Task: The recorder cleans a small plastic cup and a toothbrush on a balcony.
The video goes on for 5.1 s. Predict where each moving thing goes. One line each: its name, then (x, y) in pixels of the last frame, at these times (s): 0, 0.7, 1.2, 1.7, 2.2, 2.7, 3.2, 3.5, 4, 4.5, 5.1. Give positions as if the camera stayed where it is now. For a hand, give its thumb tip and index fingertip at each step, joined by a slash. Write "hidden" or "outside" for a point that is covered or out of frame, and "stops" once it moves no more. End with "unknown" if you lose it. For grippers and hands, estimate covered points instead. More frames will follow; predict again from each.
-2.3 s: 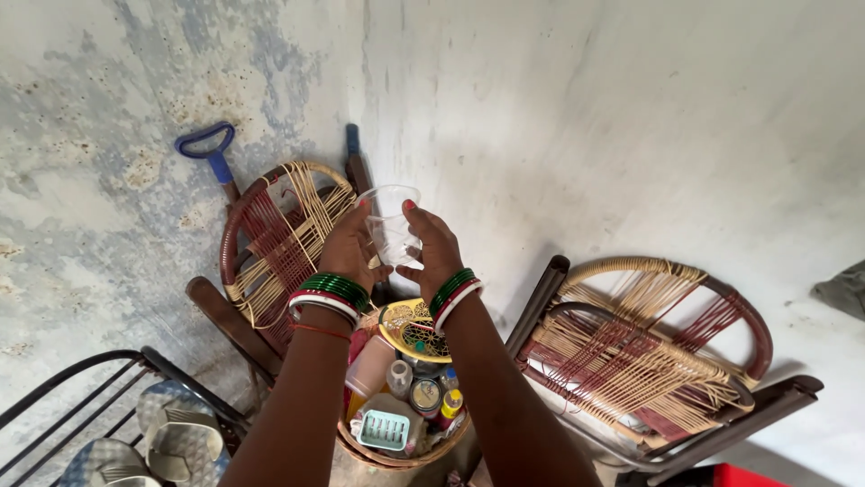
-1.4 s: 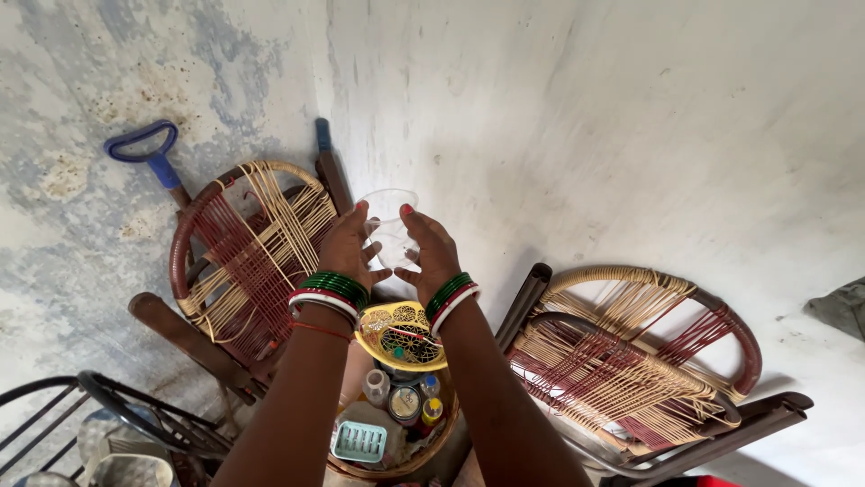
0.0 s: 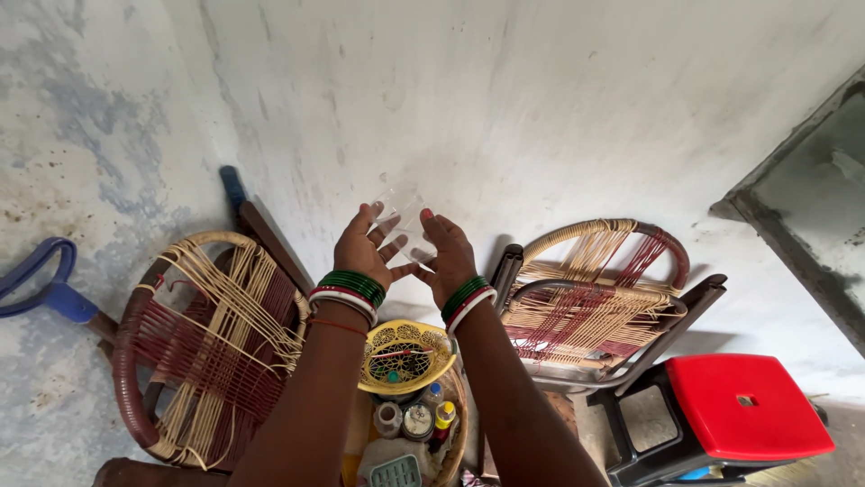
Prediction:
small clear plastic cup: (403, 223) (374, 201) (388, 181) (390, 202) (394, 223) (402, 273) (398, 330) (395, 345) (390, 362) (383, 366) (373, 373)
left hand: (362, 206)/(382, 205) (343, 206)/(338, 193) (361, 186)/(357, 175) (371, 185)/(356, 203) (376, 209)/(360, 217) (384, 263)/(374, 271) (384, 319)/(371, 324) (381, 338)/(373, 342) (377, 360)/(375, 366) (370, 358)/(368, 365) (360, 367)/(355, 370)
right hand: (429, 211)/(429, 219) (405, 190)/(411, 192) (428, 178)/(423, 170) (428, 195)/(422, 188) (420, 216)/(426, 211) (423, 264)/(428, 259) (415, 323)/(417, 313) (410, 338)/(411, 329) (399, 351)/(400, 342) (391, 354)/(394, 348) (383, 363)/(386, 358)

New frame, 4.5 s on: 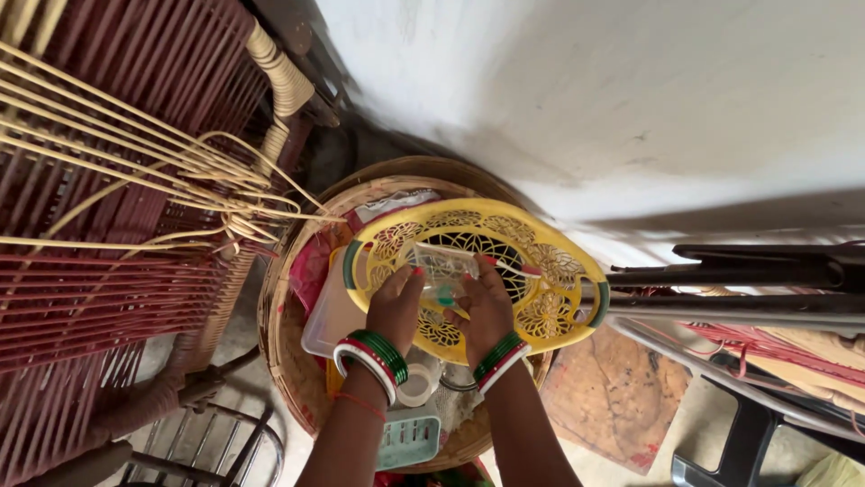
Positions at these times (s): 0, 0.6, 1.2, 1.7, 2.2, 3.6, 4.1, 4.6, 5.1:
small clear plastic cup: (439, 272) (417, 269) (435, 260) (435, 260) (435, 260) hidden hidden hidden hidden
left hand: (419, 273)/(412, 268) (394, 269)/(384, 258) (375, 268)/(376, 256) (412, 402)/(415, 330) unknown
right hand: (467, 280)/(474, 257) (443, 279)/(450, 260) (442, 284)/(450, 262) (643, 458)/(618, 347) unknown

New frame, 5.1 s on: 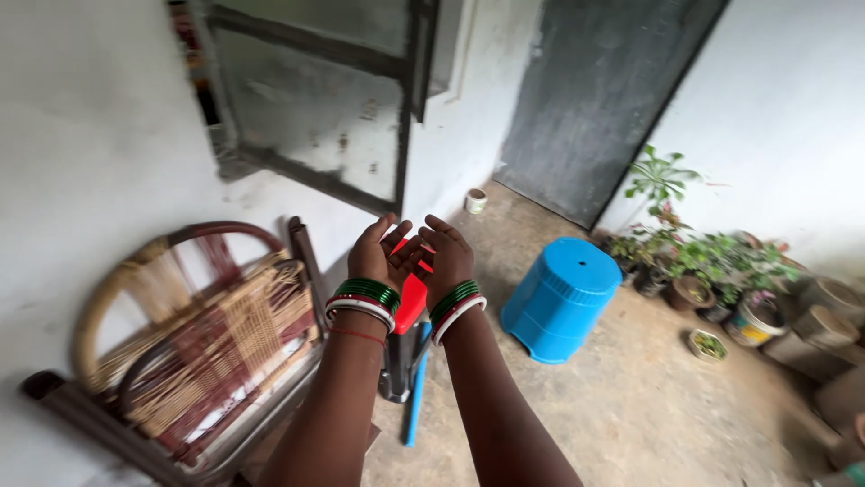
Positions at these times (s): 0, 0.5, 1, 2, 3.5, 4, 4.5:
left hand: (383, 219)/(393, 218) (506, 215)/(513, 214) (580, 212)/(590, 215) (677, 266)/(689, 272) outside outside outside
right hand: (430, 231)/(427, 218) (558, 234)/(555, 223) (623, 235)/(626, 225) (724, 305)/(731, 293) outside outside outside

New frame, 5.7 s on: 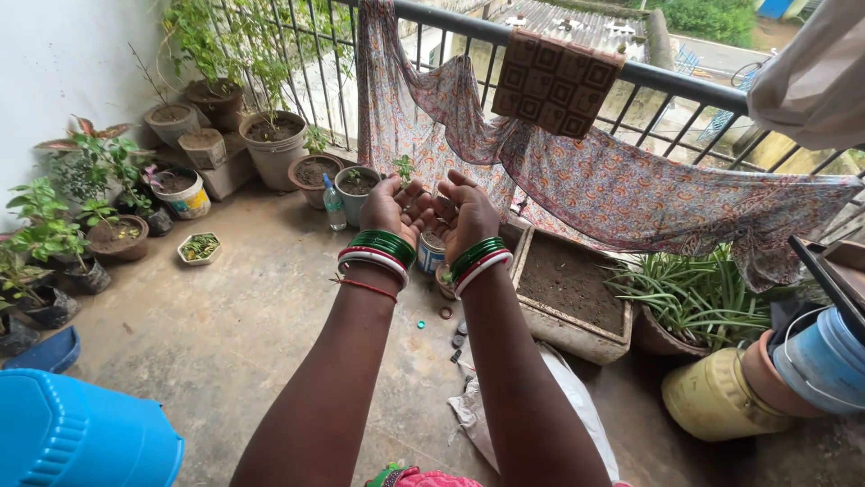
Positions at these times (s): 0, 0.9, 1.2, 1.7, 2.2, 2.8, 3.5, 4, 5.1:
left hand: (393, 179)/(399, 177) (499, 146)/(503, 150) (515, 126)/(521, 131) (532, 131)/(540, 137) (547, 135)/(556, 144) (593, 125)/(599, 132) (640, 139)/(648, 149) (651, 136)/(663, 147) (603, 231)/(607, 241)
right hand: (453, 191)/(452, 172) (547, 159)/(548, 148) (558, 146)/(563, 137) (567, 154)/(577, 148) (583, 161)/(593, 154) (637, 152)/(644, 144) (672, 174)/(681, 170) (674, 175)/(689, 172) (626, 257)/(627, 259)

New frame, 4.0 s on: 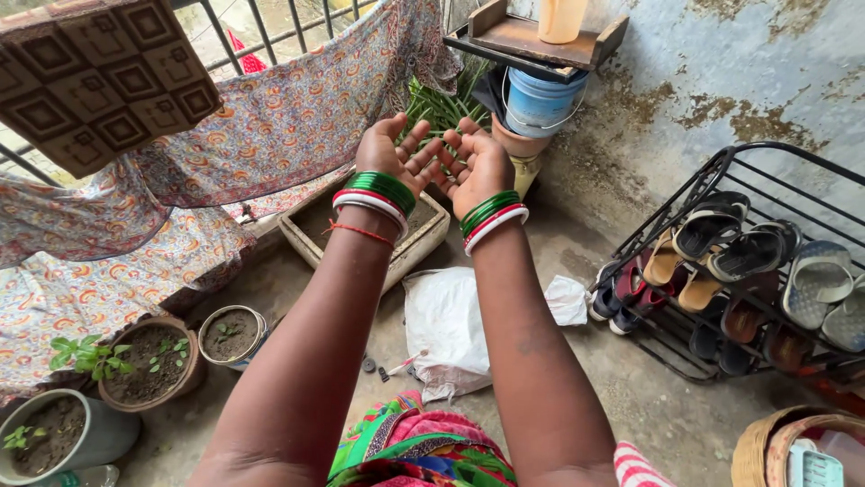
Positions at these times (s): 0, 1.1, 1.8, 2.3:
left hand: (396, 120)/(406, 113) (411, 216)/(417, 215) (397, 282)/(404, 285) (392, 309)/(400, 310)
right hand: (466, 142)/(465, 122) (458, 218)/(452, 214) (433, 283)/(428, 282) (424, 310)/(420, 309)

